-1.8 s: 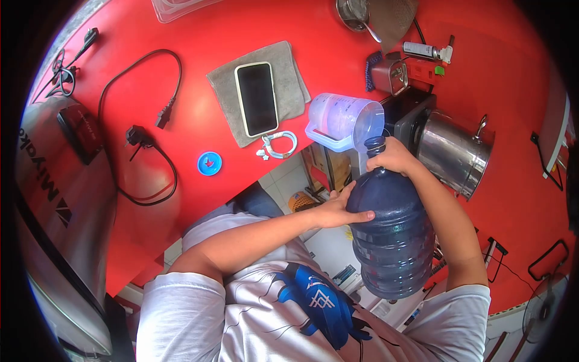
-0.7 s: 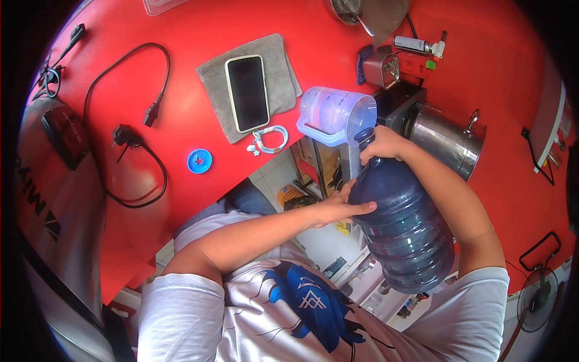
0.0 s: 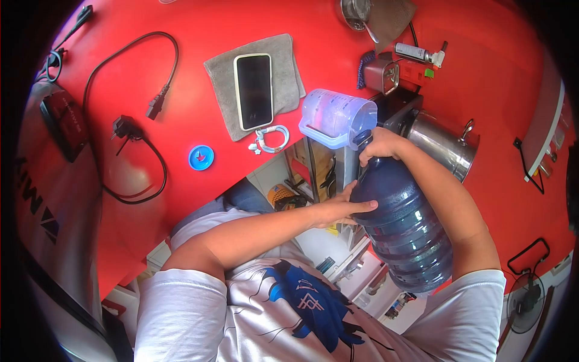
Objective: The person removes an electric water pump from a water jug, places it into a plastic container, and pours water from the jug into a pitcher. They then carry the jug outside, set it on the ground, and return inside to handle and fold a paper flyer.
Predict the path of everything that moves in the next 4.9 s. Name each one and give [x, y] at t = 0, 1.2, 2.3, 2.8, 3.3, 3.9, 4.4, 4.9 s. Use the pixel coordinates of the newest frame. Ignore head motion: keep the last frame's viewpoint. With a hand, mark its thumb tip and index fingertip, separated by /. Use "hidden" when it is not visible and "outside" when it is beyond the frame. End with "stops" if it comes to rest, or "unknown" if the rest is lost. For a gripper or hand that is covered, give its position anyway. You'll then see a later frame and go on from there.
large blue water jug: [401, 221] [399, 224] [365, 238] [325, 292] [295, 325] [279, 330] [270, 318] [264, 316]
left hand: [375, 203]/[356, 185] [375, 208]/[353, 187] [358, 214]/[349, 177] unknown
right hand: [366, 163]/[369, 152] [366, 165]/[368, 155] [388, 193]/[398, 177] unknown

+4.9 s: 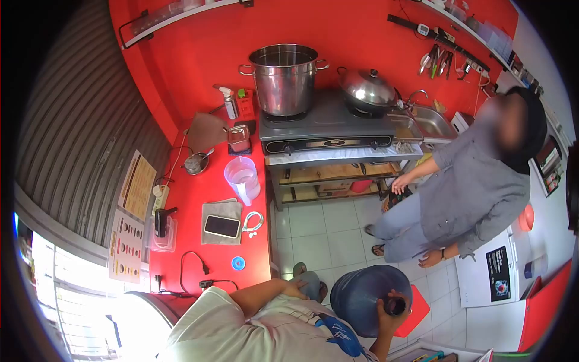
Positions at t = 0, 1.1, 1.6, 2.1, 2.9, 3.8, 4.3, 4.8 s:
large blue water jug: [371, 300] hidden hidden [522, 327] [401, 329] [384, 322] [387, 314] [427, 310]

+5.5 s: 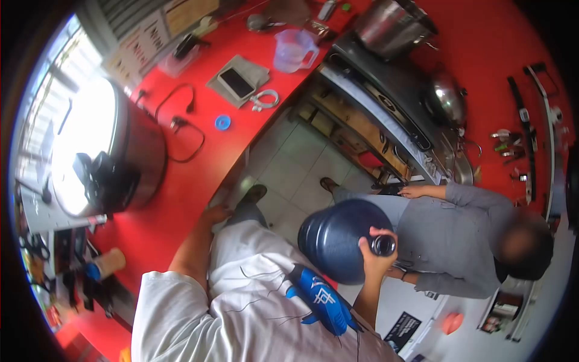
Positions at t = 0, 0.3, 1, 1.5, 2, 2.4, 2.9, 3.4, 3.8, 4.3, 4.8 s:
large blue water jug: [347, 241] [349, 196] [339, 92] [344, 72] [346, 65] [346, 58] [348, 56] [346, 52] [344, 50] stops
left hand: [232, 213]/[227, 207] [219, 228]/[223, 229] [289, 76]/[315, 89] [294, 70]/[327, 80] [294, 70]/[330, 75] [300, 71]/[337, 73] [302, 70]/[340, 71] [303, 68]/[340, 69] [301, 66]/[338, 65] [300, 68]/[337, 66] [304, 72]/[338, 67]
right hand: [364, 239]/[379, 232] [374, 178]/[388, 172] [309, 53]/[317, 52] [304, 47]/[310, 47] [303, 50]/[307, 49] [303, 49]/[309, 49] [305, 50]/[310, 52] [303, 49]/[309, 51] [303, 50]/[309, 52] [305, 50]/[310, 52] [297, 47]/[303, 49]

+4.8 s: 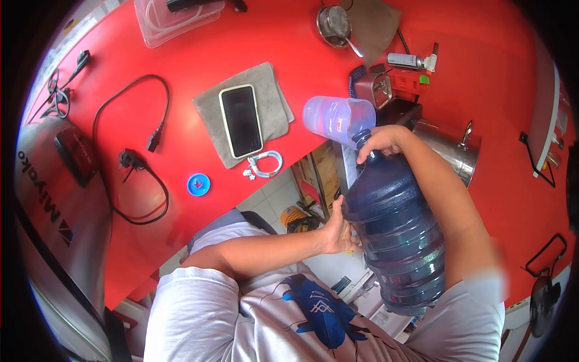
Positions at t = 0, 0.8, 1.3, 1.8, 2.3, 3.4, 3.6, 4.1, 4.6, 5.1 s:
large blue water jug: [395, 229] [385, 232] [352, 247] [310, 296] [268, 344] [291, 359] [305, 359] [323, 342] [346, 328] [353, 319]
left hand: [340, 194]/[371, 214] [334, 190]/[361, 213] [341, 199]/[338, 201] [316, 266]/[309, 256] [273, 345]/[287, 336] outside [301, 361]/[306, 361] [351, 358]/[353, 353] [364, 331]/[365, 327] [369, 310]/[366, 307]
right hand: [360, 162]/[361, 154] [363, 162]/[363, 153] [386, 211]/[395, 203] [318, 306]/[329, 305] [272, 337]/[276, 338] [287, 355]/[288, 356] [303, 361]/[304, 361] [286, 335]/[289, 329] [319, 336]/[321, 330] [335, 338]/[332, 333]

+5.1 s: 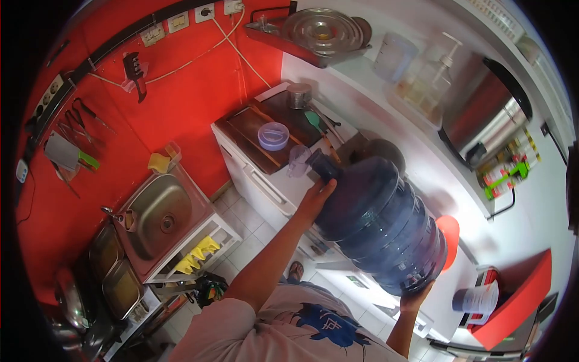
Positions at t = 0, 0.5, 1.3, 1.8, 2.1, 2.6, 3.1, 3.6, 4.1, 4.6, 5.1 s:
large blue water jug: [378, 224] [380, 195] [383, 177] [385, 171] [385, 164] [384, 155] [381, 152] [377, 149] [388, 153] [370, 144] [385, 147]
left hand: [332, 179]/[334, 175] [324, 161]/[333, 163] [317, 158]/[336, 161] [315, 156]/[337, 157] [319, 156]/[333, 151] [313, 154]/[334, 149] [316, 161]/[330, 152] [315, 159]/[328, 149] [314, 158]/[331, 151] [308, 151]/[325, 144] [318, 154]/[332, 149]
right hand: [434, 281]/[426, 267] [448, 243]/[444, 230] [469, 214]/[466, 206] [479, 205]/[479, 196] [483, 196]/[485, 188] [480, 175]/[488, 168] [479, 170]/[488, 161] [479, 157]/[490, 148] unknown

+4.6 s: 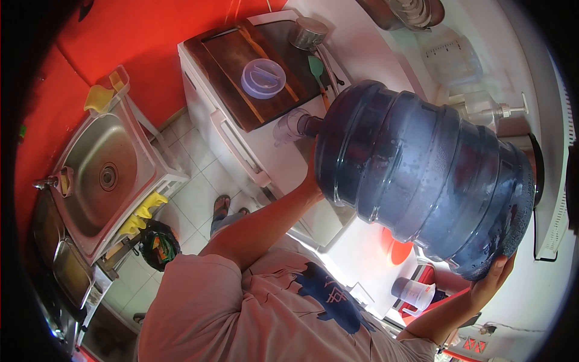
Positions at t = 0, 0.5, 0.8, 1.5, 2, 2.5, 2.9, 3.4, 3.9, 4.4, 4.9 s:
large blue water jug: [421, 176] [422, 172] [424, 166] [423, 156] [409, 192] [385, 207] [387, 214] [262, 172] [41, 182] hidden hidden
left hand: [326, 133]/[351, 131] [334, 138]/[353, 136] [335, 143]/[351, 142] [332, 140]/[348, 137] [324, 139]/[352, 144] [338, 149]/[343, 150] [334, 154]/[336, 147] [120, 188]/[150, 163] [82, 188]/[79, 168] [64, 194]/[59, 170] [66, 184]/[65, 161]

